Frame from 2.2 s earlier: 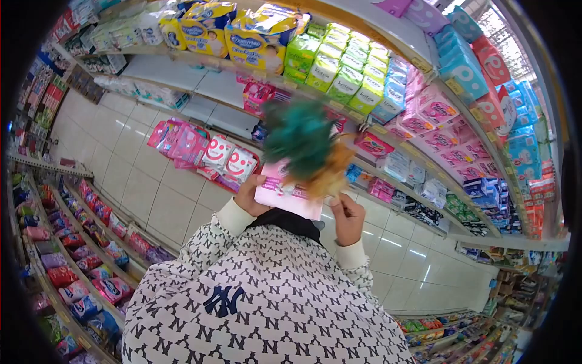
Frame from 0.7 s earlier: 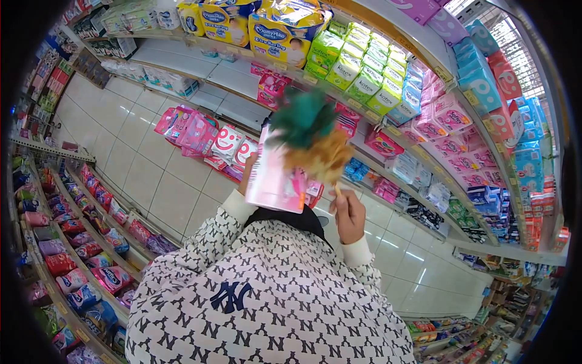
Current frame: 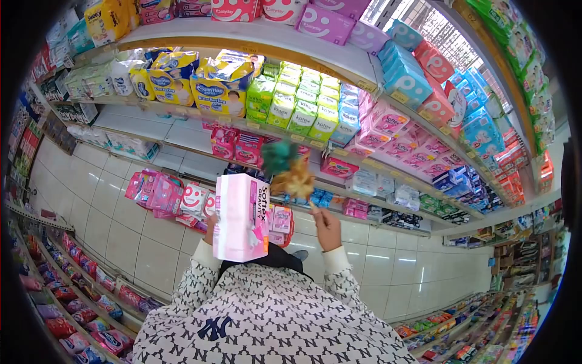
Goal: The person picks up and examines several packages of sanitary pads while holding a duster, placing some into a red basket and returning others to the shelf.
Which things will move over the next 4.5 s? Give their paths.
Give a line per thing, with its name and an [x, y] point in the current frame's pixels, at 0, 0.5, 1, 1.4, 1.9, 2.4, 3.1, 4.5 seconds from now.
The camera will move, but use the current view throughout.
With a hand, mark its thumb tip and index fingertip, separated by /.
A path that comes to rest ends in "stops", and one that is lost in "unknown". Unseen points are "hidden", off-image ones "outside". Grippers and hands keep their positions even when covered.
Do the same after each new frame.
green and brown feather duster: [289, 173] [295, 176] [282, 191] [248, 217] [265, 214] [360, 162] [289, 197] [426, 165]
pink Softex Gravity pad pack: [242, 217] [249, 232] [247, 232] [239, 206] [265, 209] [292, 211] [279, 192] [422, 150]
left hand: [216, 219]/[234, 205] [237, 253]/[245, 190] [235, 238]/[236, 191] [218, 201]/[238, 193] [246, 209]/[264, 203] [267, 219]/[262, 194] [265, 204]/[249, 185] [418, 158]/[427, 139]
right hand: [316, 211]/[312, 212] [330, 214]/[327, 215] [320, 221]/[316, 224] [300, 237]/[297, 239] [268, 240]/[295, 210] [325, 208]/[329, 210] [314, 233]/[315, 238] [411, 169]/[409, 170]

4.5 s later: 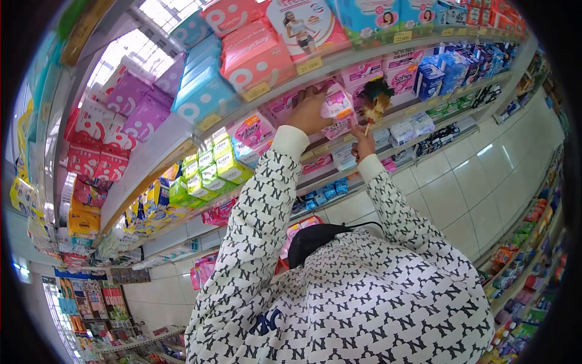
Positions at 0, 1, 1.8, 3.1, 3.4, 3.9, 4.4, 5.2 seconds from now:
green and brown feather duster: [374, 102] [370, 101] [373, 81] [389, 109] [364, 77] [375, 80] [377, 90] [391, 226]
pink Softex Gravity pad pack: [333, 107] [316, 106] [317, 107] [322, 115] [319, 112] [317, 116] [319, 114] [347, 95]
left hand: [333, 124]/[329, 86] [323, 92]/[295, 84] [315, 91]/[300, 89] [325, 97]/[323, 92] [314, 92]/[312, 87] [309, 80]/[299, 72] [305, 74]/[299, 74] [277, 287]/[274, 290]
right hand: [354, 127]/[356, 127] [340, 99]/[340, 106] [342, 88]/[342, 95] [348, 105]/[341, 108] [332, 97]/[324, 96] [338, 90]/[332, 89] [340, 98]/[335, 99] [392, 233]/[395, 236]

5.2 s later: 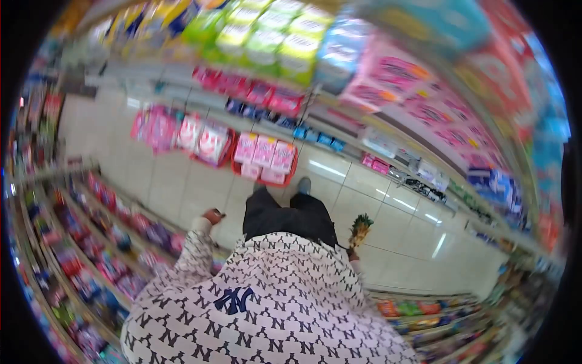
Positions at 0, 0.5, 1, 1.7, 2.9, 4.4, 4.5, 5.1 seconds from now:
green and brown feather duster: [359, 232] [286, 226] [296, 227] [307, 236] [379, 197] [296, 177] [302, 180] [321, 206]
pink Softex Gravity pad pack: [251, 170] [257, 172] [258, 174] [258, 173] [309, 194] [257, 194] [258, 197] [293, 205]
left hand: [226, 215]/[219, 214] [264, 176]/[244, 167] [262, 185]/[246, 172] [264, 180]/[247, 172] [273, 244]/[264, 214] [231, 249]/[204, 222] [229, 255]/[200, 227] [250, 260]/[254, 261]
right hand: [356, 240]/[355, 242] [279, 249]/[298, 241] [287, 252]/[308, 247] [304, 254]/[318, 254] [378, 236]/[376, 233] [314, 219]/[316, 212] [315, 228]/[314, 218] [306, 225]/[298, 209]

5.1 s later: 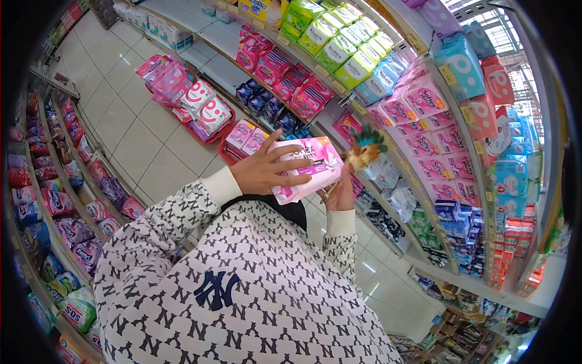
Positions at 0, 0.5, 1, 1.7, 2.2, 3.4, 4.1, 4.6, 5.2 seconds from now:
green and brown feather duster: [364, 153] [391, 150] [325, 156] [367, 142] [289, 161] [351, 141] [348, 139] [369, 163] [435, 201]
pink Softex Gravity pad pack: [306, 168] [312, 159] [287, 152] [312, 160] [289, 155] [291, 152] [320, 159] [332, 170] [425, 177]
left hand: [279, 190]/[308, 177] [297, 190]/[281, 128] [279, 176]/[269, 127] [297, 194]/[288, 127] [278, 174]/[276, 132] [252, 134]/[266, 126] [315, 200]/[325, 143] [315, 194]/[333, 141] [424, 178]/[426, 151]
right hand: [348, 165]/[333, 158] [351, 173]/[349, 166] [329, 187]/[327, 195] [345, 168]/[337, 156] [314, 195]/[313, 198] [347, 186]/[340, 194] [333, 177]/[316, 178] [360, 202]/[355, 202] [414, 199]/[410, 194]

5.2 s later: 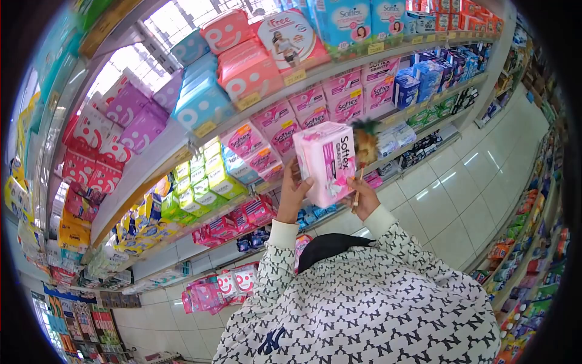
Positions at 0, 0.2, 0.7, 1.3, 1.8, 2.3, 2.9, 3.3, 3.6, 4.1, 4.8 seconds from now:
green and brown feather duster: [365, 146] [375, 122] [377, 122] [389, 107] [375, 124] [379, 122] [381, 124] [374, 125] [374, 105] [346, 106] [358, 94]
pink Softex Gravity pad pack: [326, 163] [327, 143] [327, 136] [330, 150] [330, 153] [314, 138] [308, 125] [314, 126] [315, 129] [315, 128] [320, 128]
left hand: [315, 180]/[296, 156] [334, 157]/[313, 140] [332, 142]/[320, 132] [336, 152]/[323, 146] [325, 154]/[315, 140] [326, 143]/[304, 131] [320, 134]/[297, 121] [325, 136]/[295, 121] [325, 147]/[301, 135] [321, 150]/[304, 143] [316, 126]/[300, 115]
right hand: [350, 179]/[346, 179] [351, 157]/[358, 160] [366, 132]/[354, 139] [367, 151]/[369, 145] [362, 156]/[366, 156] [363, 159]/[367, 156] [369, 157]/[370, 158] [365, 158]/[367, 159] [361, 147]/[366, 147] [334, 139]/[337, 131] [334, 121]/[337, 125]

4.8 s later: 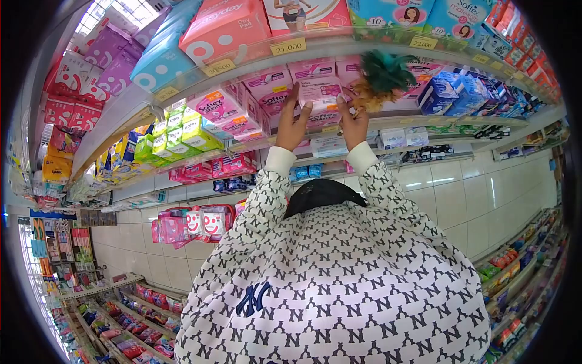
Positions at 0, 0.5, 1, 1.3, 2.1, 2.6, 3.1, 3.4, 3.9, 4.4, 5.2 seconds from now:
green and brown feather duster: [379, 82] [378, 90] [363, 83] [400, 157] [310, 260] [312, 264] [289, 230] [275, 211] [323, 199] [347, 245] [360, 145]
pink Softex Gravity pad pack: hidden hidden hidden [269, 205] [269, 205] [271, 211] [254, 245] [250, 234] [277, 225] [336, 207] [329, 197]
left hand: [311, 104]/[298, 84] [284, 105]/[290, 99] [275, 109]/[292, 104] [270, 189]/[274, 189] [277, 225]/[280, 230] [279, 220]/[282, 225] [262, 248]/[265, 254] [255, 241]/[259, 247] [259, 222]/[279, 213] [308, 221]/[328, 212] [295, 204]/[314, 192]
right hand: [337, 103]/[340, 108] [349, 106]/[346, 118] [348, 106]/[343, 114] [388, 177]/[392, 174] [310, 276]/[323, 268] [308, 278]/[322, 275] [282, 243]/[294, 247] [270, 233]/[275, 231] [334, 231]/[329, 228] [396, 246]/[394, 238] [386, 185]/[382, 180]

